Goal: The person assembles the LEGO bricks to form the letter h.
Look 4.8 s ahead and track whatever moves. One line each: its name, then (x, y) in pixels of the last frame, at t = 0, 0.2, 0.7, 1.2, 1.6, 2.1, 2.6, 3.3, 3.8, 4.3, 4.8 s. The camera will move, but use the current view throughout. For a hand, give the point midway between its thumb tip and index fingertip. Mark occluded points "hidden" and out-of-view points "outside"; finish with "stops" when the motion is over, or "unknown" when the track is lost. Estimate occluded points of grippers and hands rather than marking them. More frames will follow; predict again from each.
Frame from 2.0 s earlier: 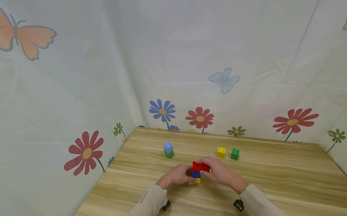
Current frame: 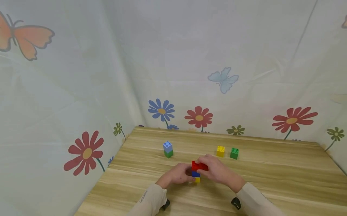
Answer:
long red brick: (199, 166) (199, 166) (199, 166) (199, 166) (198, 167) (189, 168) (177, 170) (172, 172) stops
dark blue and yellow brick stack: (197, 176) (197, 177) (197, 177) (197, 176) (195, 177) (186, 179) (174, 180) (169, 181) stops
light blue and green brick stack: (168, 149) (168, 149) (168, 149) (168, 149) (168, 149) (168, 149) (168, 149) (168, 149) (167, 150) (172, 153) (182, 158)
left hand: (193, 173) (193, 173) (193, 174) (193, 173) (193, 173) (184, 174) (172, 176) (167, 178) stops
right hand: (192, 167) (192, 167) (192, 167) (192, 167) (191, 167) (183, 159) (175, 149) (167, 147) (165, 148) (169, 149) (180, 154)

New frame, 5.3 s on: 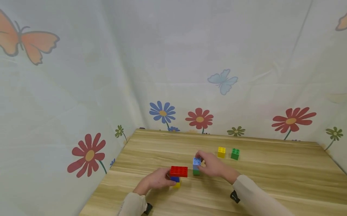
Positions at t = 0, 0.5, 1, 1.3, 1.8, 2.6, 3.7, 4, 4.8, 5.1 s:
long red brick: (179, 172) (186, 170) (193, 170) (196, 169) (198, 169) (199, 168) (202, 168) stops
dark blue and yellow brick stack: (176, 182) (182, 181) (190, 180) (193, 180) (195, 180) (196, 179) (198, 180) stops
light blue and green brick stack: (196, 167) (205, 174) (208, 176) stops
left hand: (174, 177) (180, 176) (187, 176) (191, 175) (193, 174) (197, 168) (203, 166) stops
right hand: (192, 161) (200, 168) (202, 170) (203, 170) (202, 173) (204, 173) stops

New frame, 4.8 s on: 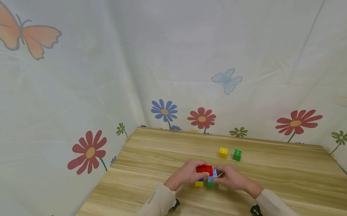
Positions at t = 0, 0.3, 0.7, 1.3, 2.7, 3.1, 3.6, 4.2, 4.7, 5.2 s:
green square brick: (237, 155) (237, 155) (237, 155) (237, 155) (237, 156) (238, 156) (235, 156) (226, 156) (217, 161) (208, 165)
right hand: (206, 175) (206, 175) (207, 175) (212, 173) (230, 151) (230, 152) (227, 153) (219, 155) (210, 158) (202, 162)

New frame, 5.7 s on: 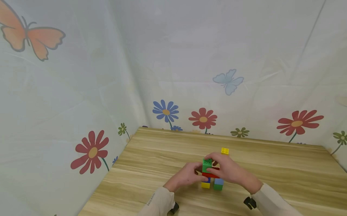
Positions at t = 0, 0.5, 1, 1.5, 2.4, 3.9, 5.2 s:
right hand: (201, 164) (202, 166) (202, 167) (202, 167) (202, 168) (214, 154) (219, 149)

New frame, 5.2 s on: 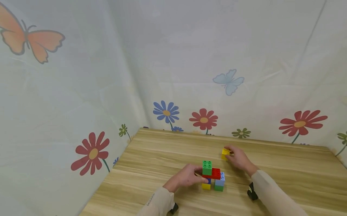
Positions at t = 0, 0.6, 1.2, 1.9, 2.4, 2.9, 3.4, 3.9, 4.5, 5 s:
yellow square brick: (225, 154) (224, 156) (218, 156) (211, 157) (208, 159) stops
right hand: (220, 150) (218, 153) (214, 154) (208, 156) (204, 159) (203, 162) stops

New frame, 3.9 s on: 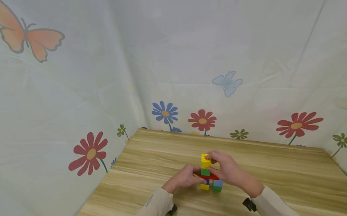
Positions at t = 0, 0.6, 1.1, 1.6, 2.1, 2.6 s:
long red brick: (211, 177) (211, 177) (212, 176) (213, 175) (216, 170) (216, 166)
dark blue and yellow brick stack: (205, 185) (205, 185) (205, 185) (206, 185) (209, 182) (211, 179)
light blue and green brick stack: (217, 184) (217, 184) (217, 185) (218, 185) (222, 182) (223, 180)
green square brick: (205, 172) (205, 172) (205, 172) (206, 172) (210, 165) (211, 158)
yellow square brick: (206, 161) (205, 161) (206, 161) (207, 161) (210, 153) (211, 148)
left hand: (203, 176) (203, 175) (203, 176) (205, 174) (208, 170) (208, 168)
right hand: (202, 163) (201, 164) (202, 163) (209, 162) (215, 171) (216, 170)

